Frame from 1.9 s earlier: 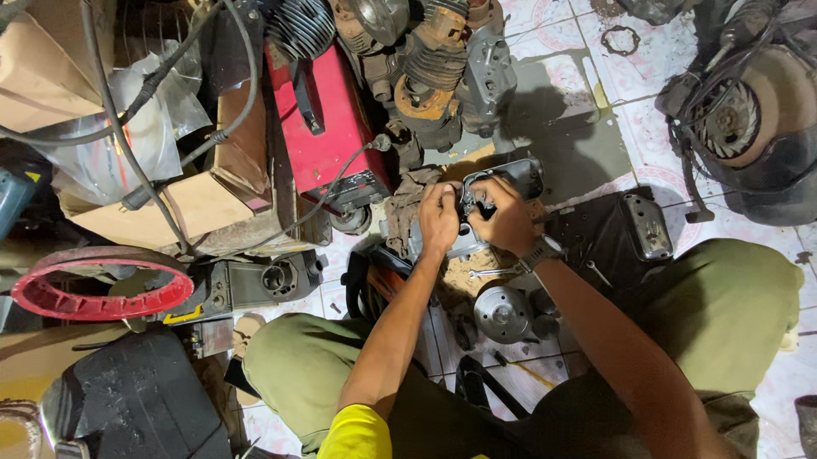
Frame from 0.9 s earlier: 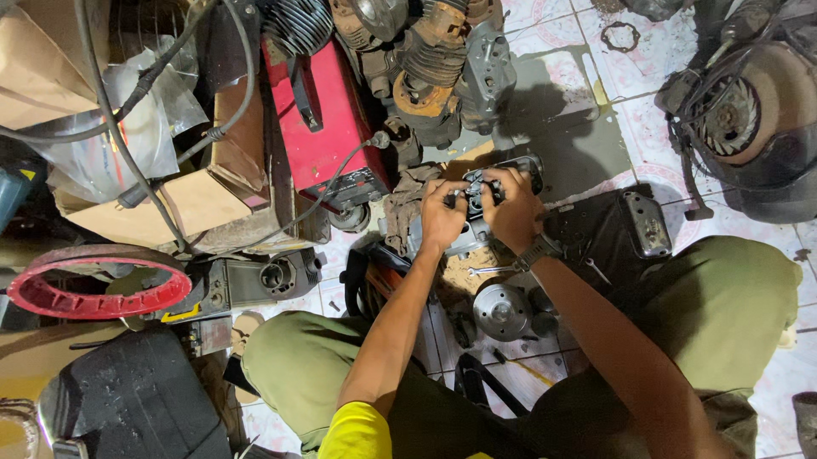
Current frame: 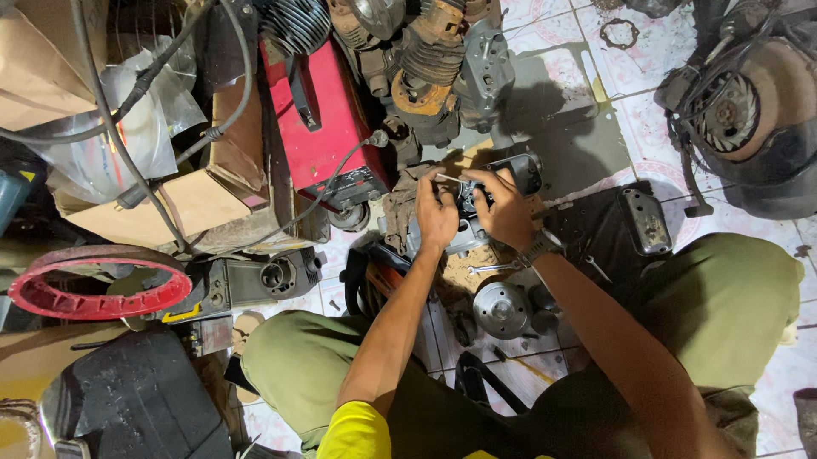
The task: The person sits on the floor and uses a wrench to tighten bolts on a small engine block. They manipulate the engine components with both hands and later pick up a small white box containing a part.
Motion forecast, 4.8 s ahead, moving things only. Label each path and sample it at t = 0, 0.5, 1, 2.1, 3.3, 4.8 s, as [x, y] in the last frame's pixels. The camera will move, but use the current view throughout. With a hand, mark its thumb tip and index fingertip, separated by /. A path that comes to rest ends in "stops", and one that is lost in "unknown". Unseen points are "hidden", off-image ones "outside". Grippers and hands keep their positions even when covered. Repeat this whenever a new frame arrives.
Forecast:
small silver wrench: [453, 180] [451, 193] [454, 194] [489, 166] [467, 182] [469, 178]
left hand: [441, 191]/[440, 168] [443, 198]/[446, 195] [454, 200]/[448, 195] [447, 185]/[452, 186] [462, 189]/[464, 182] [468, 187]/[471, 176]
right hand: [477, 189]/[460, 174] [469, 192]/[455, 185] [471, 192]/[458, 181] [489, 173]/[494, 151] [466, 185]/[463, 172] [473, 183]/[475, 175]

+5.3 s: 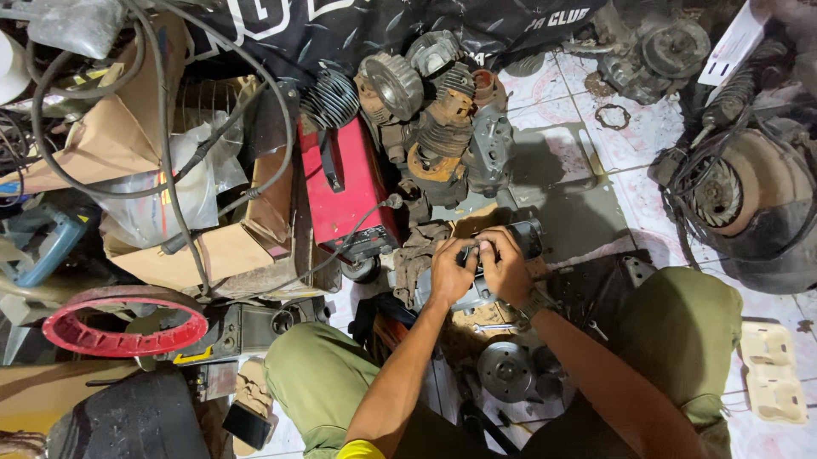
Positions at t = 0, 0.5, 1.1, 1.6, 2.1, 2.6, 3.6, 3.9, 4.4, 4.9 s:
right hand: [485, 240]/[475, 237] [487, 237]/[475, 238] [477, 241]/[499, 237] [476, 241]/[495, 242] [477, 238]/[486, 234] [481, 239]/[469, 231] [467, 244]/[484, 243] [468, 244]/[484, 247] [474, 250]/[479, 244] [486, 244]/[474, 239]

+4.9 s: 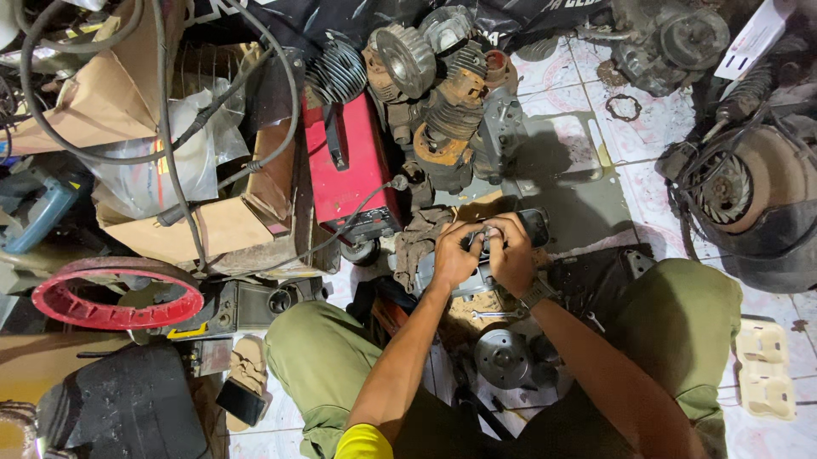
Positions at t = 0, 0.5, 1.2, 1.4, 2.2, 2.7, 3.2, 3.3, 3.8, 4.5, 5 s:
right hand: [495, 230]/[483, 224] [501, 229]/[488, 222] [506, 224]/[494, 215] [501, 221]/[493, 212] [486, 222]/[491, 225] [487, 225]/[475, 220] [489, 227]/[474, 214] [488, 229]/[474, 215] [487, 231]/[475, 233] [477, 230]/[490, 226] [495, 224]/[484, 222]

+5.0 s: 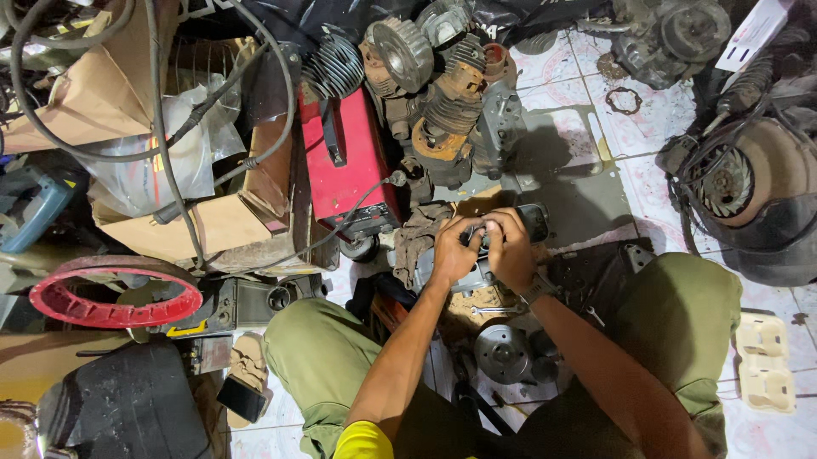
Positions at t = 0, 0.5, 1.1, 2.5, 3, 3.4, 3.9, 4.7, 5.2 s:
right hand: [493, 219]/[482, 217] [482, 222]/[502, 226] [485, 221]/[496, 224] [483, 227]/[474, 225] [472, 232]/[489, 220] [484, 225]/[488, 224] [488, 223]/[486, 216] [485, 218]/[501, 224] [484, 224]/[482, 214]

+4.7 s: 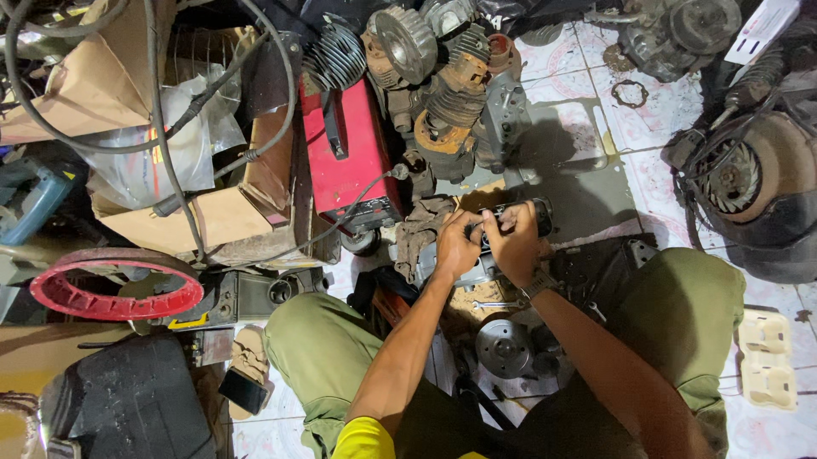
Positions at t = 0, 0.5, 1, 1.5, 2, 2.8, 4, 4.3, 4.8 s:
right hand: [488, 213]/[505, 219] [487, 219]/[485, 208] [485, 218]/[478, 213] [486, 222]/[491, 216] stops

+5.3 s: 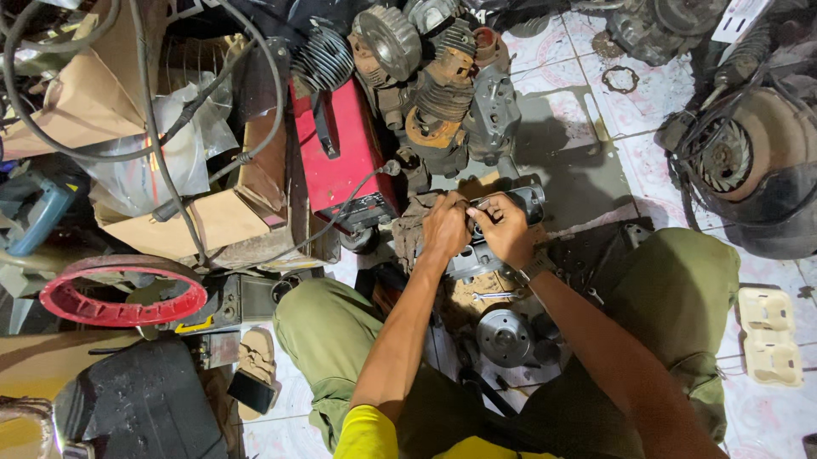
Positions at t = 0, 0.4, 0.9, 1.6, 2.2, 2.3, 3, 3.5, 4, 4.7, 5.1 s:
small silver wrench: [480, 208] [478, 205] [475, 209] [476, 209] [476, 211] [475, 208] [483, 207] [545, 203] [560, 219] hidden hidden
left hand: [469, 219]/[465, 222] [470, 223]/[465, 215] [470, 223]/[465, 215] [468, 220]/[464, 216] [469, 222]/[465, 215] [469, 224]/[466, 217] [471, 218]/[471, 207] [510, 210]/[513, 196] [531, 220]/[526, 209] [518, 213]/[519, 214] [514, 206]/[517, 207]
right hand: [470, 209]/[479, 206] [472, 208]/[480, 206] [476, 207]/[475, 205] [468, 212]/[470, 201] [470, 210]/[474, 209] [470, 210]/[475, 208] [479, 204]/[475, 201] [538, 207]/[529, 219] [538, 220]/[535, 211] [576, 256]/[584, 268] [579, 263]/[582, 269]

